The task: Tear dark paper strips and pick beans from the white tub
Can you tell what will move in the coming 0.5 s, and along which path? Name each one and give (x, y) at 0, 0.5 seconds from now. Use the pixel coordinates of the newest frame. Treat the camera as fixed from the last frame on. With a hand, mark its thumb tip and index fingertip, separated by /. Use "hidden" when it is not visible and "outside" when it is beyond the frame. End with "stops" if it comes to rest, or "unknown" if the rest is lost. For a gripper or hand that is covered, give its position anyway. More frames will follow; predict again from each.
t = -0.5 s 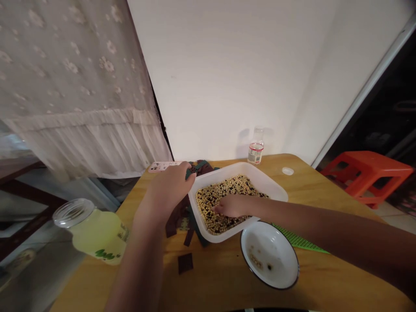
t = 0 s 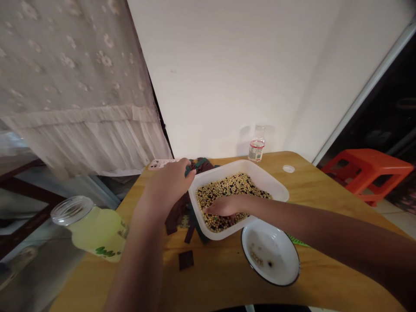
right hand: (207, 218)/(209, 215) (203, 202)/(213, 211)

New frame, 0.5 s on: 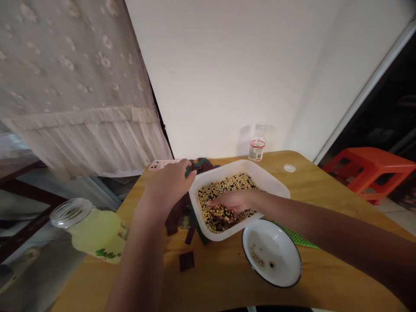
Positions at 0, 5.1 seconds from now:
handful of yellow and black beans: (221, 211) (247, 166)
right hand: (204, 202)/(213, 211) (241, 154)/(245, 166)

